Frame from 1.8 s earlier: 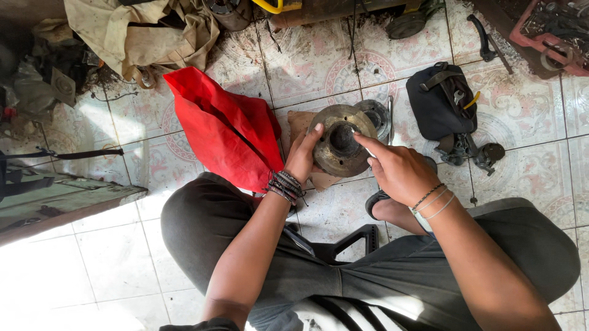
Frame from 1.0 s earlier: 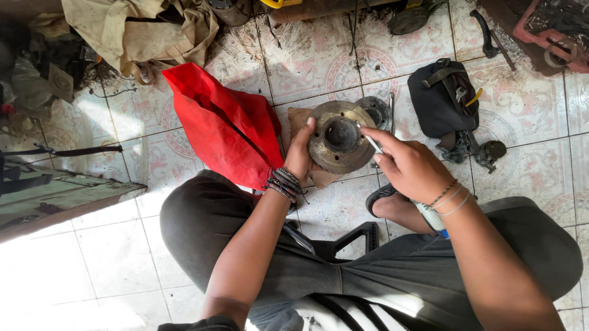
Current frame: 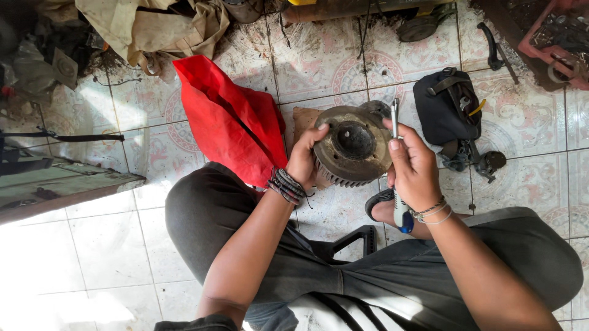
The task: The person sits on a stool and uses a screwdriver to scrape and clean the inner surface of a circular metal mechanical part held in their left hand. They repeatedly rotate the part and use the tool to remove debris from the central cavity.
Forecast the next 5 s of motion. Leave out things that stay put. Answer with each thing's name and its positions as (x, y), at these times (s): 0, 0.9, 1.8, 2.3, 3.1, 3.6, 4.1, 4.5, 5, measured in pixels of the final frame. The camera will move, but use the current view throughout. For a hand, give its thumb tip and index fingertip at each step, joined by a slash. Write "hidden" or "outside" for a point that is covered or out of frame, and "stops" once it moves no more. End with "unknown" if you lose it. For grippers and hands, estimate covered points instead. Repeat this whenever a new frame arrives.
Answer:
round finned metal cylinder head: (353, 144) (343, 137) (341, 138) (339, 135) (341, 136) (343, 142) stops
screwdriver with white and blue handle: (399, 168) (432, 160) (432, 156) (430, 156) (425, 153) (424, 150) stops
left hand: (327, 127)/(333, 117) (324, 137)/(318, 104) (323, 135)/(317, 105) (321, 133)/(314, 103) (321, 133)/(315, 106) (324, 137)/(321, 110) (320, 138)/(319, 111) (319, 136)/(321, 112) (317, 131)/(315, 109)
right hand: (395, 141)/(387, 123) (393, 149)/(375, 125) (391, 145)/(373, 126) (386, 144)/(371, 126) (385, 142)/(368, 122) (383, 140)/(366, 122) stops

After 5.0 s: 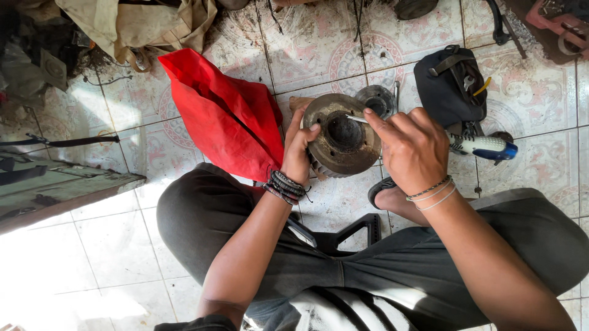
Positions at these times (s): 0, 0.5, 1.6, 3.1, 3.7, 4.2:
round finned metal cylinder head: (342, 133) (345, 136) (347, 136) (346, 139) (349, 142) (349, 144)
left hand: (316, 123)/(314, 98) (320, 126)/(319, 102) (322, 126)/(322, 103) (318, 126)/(323, 108) (322, 127)/(330, 110) (322, 128)/(331, 111)

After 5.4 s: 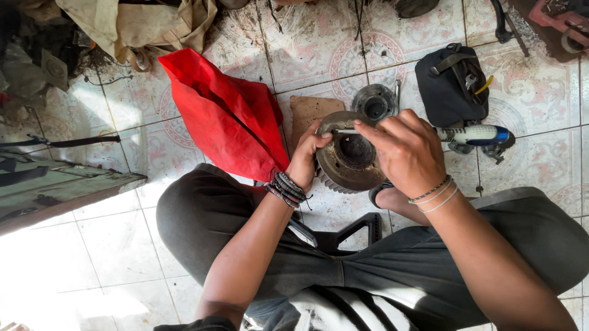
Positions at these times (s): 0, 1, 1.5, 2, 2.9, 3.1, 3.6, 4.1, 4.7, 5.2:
round finned metal cylinder head: (352, 151) (355, 162) (360, 164) (361, 167) (348, 141) (344, 138) (334, 133) (331, 129) stops
screwdriver with white and blue handle: (423, 133) (431, 125) (440, 119) (439, 114) (437, 148) (443, 147) (439, 149) (433, 153) (435, 153) (412, 160)
left hand: (329, 132)/(335, 113) (331, 142)/(341, 112) (337, 148)/(350, 116) (336, 150)/(354, 128) (317, 146)/(328, 101) (311, 146)/(317, 103) (306, 146)/(304, 99) (306, 144)/(300, 97) (307, 141)/(298, 98) (312, 141)/(301, 99)
right hand: (380, 133)/(356, 125) (386, 135)/(365, 136) (395, 136)/(371, 135) (391, 132)/(370, 134) (404, 147)/(372, 137) (403, 150)/(367, 142) (396, 157)/(359, 148) (388, 165)/(357, 145) (396, 157)/(363, 142) (380, 165)/(348, 140)

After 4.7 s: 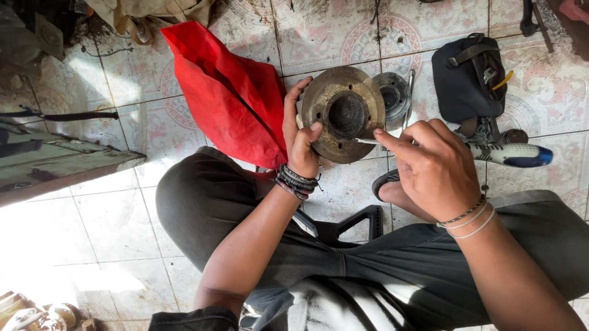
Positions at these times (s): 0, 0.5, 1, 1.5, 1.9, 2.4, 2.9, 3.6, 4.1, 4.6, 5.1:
round finned metal cylinder head: (344, 114) (347, 115) (343, 115) (348, 114) (347, 118) (344, 116) (347, 116) (350, 120) (354, 115) (364, 112) (358, 125)
screwdriver with white and blue handle: (454, 149) (428, 155) (432, 163) (415, 154) (423, 164) (424, 167) (426, 167) (423, 160) (413, 152) (411, 142) (409, 140)
left hand: (318, 129)/(311, 81) (324, 129)/(313, 83) (322, 130)/(308, 86) (328, 126)/(312, 81) (328, 128)/(313, 86) (325, 126)/(312, 82) (327, 130)/(314, 82) (330, 132)/(316, 85) (336, 131)/(320, 84) (315, 119)/(319, 89) (319, 99)/(333, 86)
right hand: (410, 150)/(377, 133) (392, 158)/(361, 129) (393, 168)/(364, 135) (379, 145)/(352, 125) (382, 153)/(358, 132) (383, 158)/(358, 135) (383, 155)/(359, 131) (383, 148)/(362, 125) (381, 139)/(357, 120) (411, 114)/(410, 88) (401, 116)/(394, 94)

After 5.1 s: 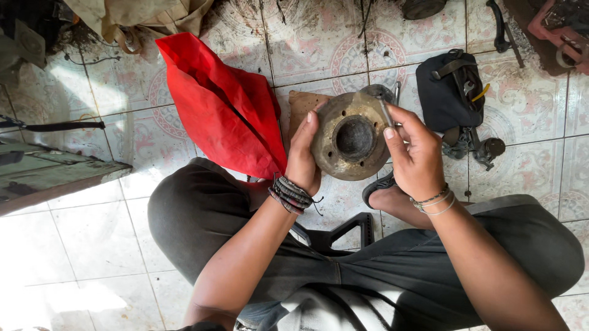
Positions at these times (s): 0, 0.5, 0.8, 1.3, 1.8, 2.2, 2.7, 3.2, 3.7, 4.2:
round finned metal cylinder head: (352, 137) (332, 122) (333, 123) (332, 123) (337, 125) (337, 128) (340, 128) (338, 127) (321, 116) (326, 120)
screwdriver with white and blue handle: (401, 151) (415, 162) (405, 164) (413, 175) (396, 170) (394, 175) (391, 167) (391, 169) (425, 159) (423, 154)
left hand: (314, 112)/(326, 99) (292, 109)/(300, 90) (293, 112)/(298, 93) (292, 115)/(293, 95) (300, 118)/(298, 96) (304, 119)/(301, 96) (305, 121)/(303, 99) (302, 117)/(302, 97) (276, 104)/(295, 93) (286, 103)/(295, 89)
right hand: (392, 128)/(385, 108) (377, 157)/(348, 140) (370, 163)/(341, 142) (375, 167)/(349, 146) (364, 159)/(339, 136) (363, 164)/(340, 139) (362, 155)/(340, 129) (362, 156)/(341, 132) (384, 151)/(361, 137) (380, 151)/(359, 145)

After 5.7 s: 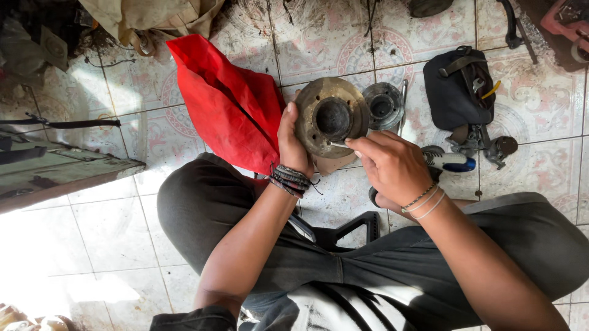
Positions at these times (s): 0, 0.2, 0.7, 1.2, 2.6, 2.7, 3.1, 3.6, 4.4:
screwdriver with white and blue handle: (403, 154) (405, 158) (403, 153) (409, 149) (384, 176) (382, 175) (369, 167) (362, 180) (362, 186)
left hand: (295, 100)/(304, 89) (291, 100)/(297, 85) (287, 101)/(291, 86) (288, 100)/(294, 85) (291, 108)/(289, 95) (296, 108)/(292, 95) (310, 113)/(303, 101) (293, 106)/(288, 94) (307, 106)/(298, 95)
right hand: (363, 150)/(348, 147) (364, 151)/(350, 147) (361, 146)/(351, 143) (364, 144)/(356, 143) (349, 157)/(345, 157) (349, 156)/(346, 155) (343, 147)/(343, 144) (339, 155)/(336, 151) (343, 157)/(330, 132)

